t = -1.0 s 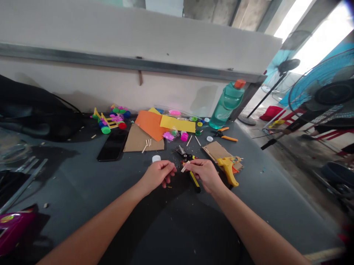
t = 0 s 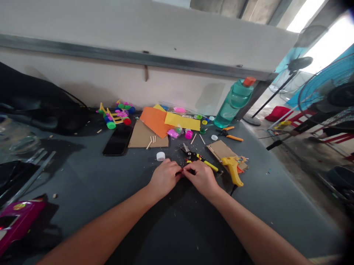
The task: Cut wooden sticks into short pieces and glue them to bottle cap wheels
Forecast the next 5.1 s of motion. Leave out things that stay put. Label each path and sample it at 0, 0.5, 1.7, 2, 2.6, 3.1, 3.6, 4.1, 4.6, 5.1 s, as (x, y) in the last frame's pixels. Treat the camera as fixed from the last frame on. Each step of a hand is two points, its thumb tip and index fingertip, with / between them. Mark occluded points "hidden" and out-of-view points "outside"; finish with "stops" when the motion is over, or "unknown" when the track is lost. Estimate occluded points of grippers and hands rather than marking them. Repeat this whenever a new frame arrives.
left hand: (182, 174)/(181, 175) (182, 174)/(181, 177) (189, 175)/(189, 176) (189, 175)/(191, 176) (188, 173)/(189, 177) (188, 174)/(189, 178) (189, 175)/(191, 177) (189, 174)/(189, 178) (188, 173)/(190, 175) (191, 173)/(192, 172)
right hand: (185, 170)/(183, 172) (185, 172)/(184, 172) (191, 164)/(194, 168) (191, 165)/(195, 168) (189, 167)/(193, 169) (190, 166)/(194, 169) (191, 164)/(195, 169) (190, 165)/(195, 169) (190, 166)/(194, 170) (187, 167)/(191, 171)

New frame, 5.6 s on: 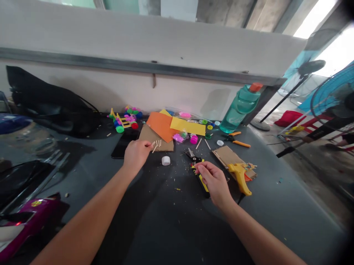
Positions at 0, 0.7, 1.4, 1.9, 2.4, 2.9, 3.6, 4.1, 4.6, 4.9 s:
thin wooden stick: (154, 148) (170, 145) hidden hidden hidden hidden hidden hidden hidden hidden
left hand: (154, 146)/(153, 148) (171, 149)/(169, 152) (187, 172)/(187, 174) (187, 176)/(188, 176) (187, 175)/(187, 177) (187, 175)/(187, 176) (189, 177)/(187, 176) (188, 177)/(187, 177) (187, 177)/(186, 177) (197, 181)/(195, 184)
right hand: (199, 165)/(195, 167) (198, 166)/(193, 164) (189, 170)/(185, 170) (189, 175)/(187, 173) (189, 173)/(187, 174) (189, 173)/(186, 173) (188, 173)/(186, 174) (187, 176)/(187, 175) (188, 175)/(188, 175) (192, 175)/(195, 176)

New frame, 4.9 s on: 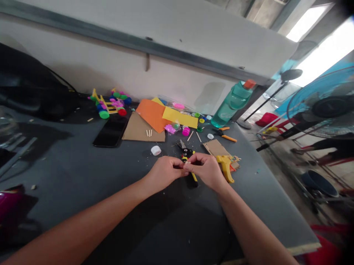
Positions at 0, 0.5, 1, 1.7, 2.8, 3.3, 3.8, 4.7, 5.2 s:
yellow and black snips: (186, 153) (186, 153) (186, 153) (186, 153) (187, 158) (189, 158) (186, 164) (183, 163) (180, 161)
short wooden stick: (186, 164) (189, 167) (189, 167) (185, 161) (174, 154) stops
thin wooden stick: hidden hidden hidden hidden (157, 132) (170, 136) (166, 134) (166, 135) (164, 138)
left hand: (188, 172)/(186, 175) (196, 177)/(194, 182) (195, 177)/(192, 181) (188, 167)/(186, 171) (161, 135)/(163, 136) (171, 140)/(173, 144) (169, 138)/(167, 139) (169, 139)/(167, 140) (167, 141)/(166, 142)
right hand: (184, 167)/(187, 167) (188, 170)/(192, 170) (187, 170)/(191, 170) (187, 161)/(186, 160) (186, 170)/(196, 154) (193, 172)/(195, 153) (191, 180)/(189, 164) (188, 179)/(187, 162) (186, 177)/(185, 164)

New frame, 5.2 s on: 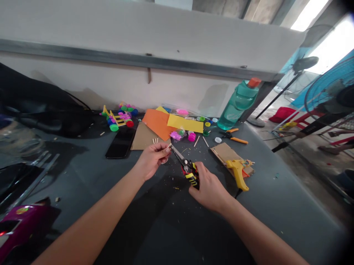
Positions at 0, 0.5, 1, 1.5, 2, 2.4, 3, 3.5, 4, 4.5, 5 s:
yellow and black snips: (188, 169) (187, 169) (187, 170) (188, 172) (188, 170) (188, 170) (187, 169) (197, 168) (193, 169) stops
thin wooden stick: (169, 146) (168, 147) (169, 146) (169, 147) (169, 147) (169, 147) (168, 148) (170, 145) (174, 151) (173, 152) (173, 154)
left hand: (172, 150)/(171, 150) (172, 151)/(169, 151) (173, 151)/(169, 152) (172, 151)/(169, 152) (171, 151)/(170, 151) (172, 152)/(169, 151) (170, 151)/(168, 151) (171, 149)/(170, 150) (174, 151)/(175, 154) stops
right hand: (194, 185)/(193, 171) (193, 184)/(192, 173) (194, 186)/(193, 174) (193, 190)/(191, 177) (194, 187)/(194, 175) (194, 188)/(195, 177) (193, 186)/(195, 173) (197, 182)/(198, 172) (199, 186)/(197, 172) (198, 189)/(196, 178) (198, 187)/(198, 177)

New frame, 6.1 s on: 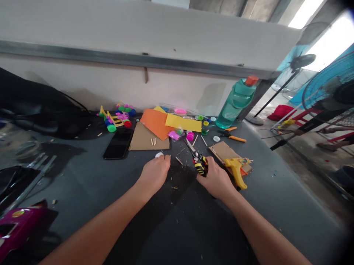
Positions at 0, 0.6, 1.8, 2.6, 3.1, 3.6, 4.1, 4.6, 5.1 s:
yellow and black snips: (198, 161) (200, 161) (189, 168) (190, 169) (189, 171) (190, 171) (197, 167) stops
short wooden stick: (179, 160) hidden (172, 152) (172, 154) (170, 153) (172, 155) (173, 152) (175, 147) (176, 150)
left hand: (168, 164)/(171, 166) (177, 162)/(180, 163) (175, 154)/(176, 153) (175, 155)/(174, 156) (174, 156)/(174, 156) (175, 157)/(175, 157) (173, 152)/(174, 152) (173, 148)/(170, 148) (176, 153)/(178, 152)
right hand: (200, 174)/(204, 166) (201, 174)/(206, 166) (195, 187)/(196, 173) (196, 187)/(197, 176) (195, 189)/(196, 176) (196, 189)/(197, 180) (199, 183)/(203, 175) (196, 186)/(199, 175) (198, 185)/(200, 173)

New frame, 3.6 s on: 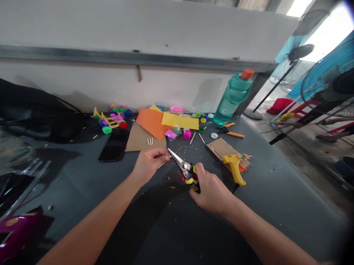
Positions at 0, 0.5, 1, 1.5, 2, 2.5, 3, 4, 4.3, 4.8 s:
yellow and black snips: (186, 170) (194, 166) (191, 168) (192, 167) (188, 168) (188, 168) (189, 169) (198, 158) (188, 156) (201, 161)
short wooden stick: (168, 155) (168, 152) (169, 147) (171, 150) (168, 149) (168, 150) (170, 152) (151, 137) (147, 134) (159, 143)
left hand: (171, 157)/(170, 157) (169, 152)/(169, 152) (168, 148)/(165, 148) (171, 152)/(174, 151) (168, 152)/(174, 148) (167, 152)/(174, 148) (166, 153)/(174, 150) (154, 139)/(155, 136) (150, 138)/(149, 137) (162, 149)/(162, 149)
right hand: (194, 188)/(195, 179) (196, 182)/(200, 173) (194, 185)/(196, 174) (195, 184)/(197, 172) (195, 187)/(195, 173) (195, 187)/(195, 174) (195, 185)/(196, 174) (196, 166)/(204, 157) (185, 162)/(187, 152) (168, 162)/(168, 162)

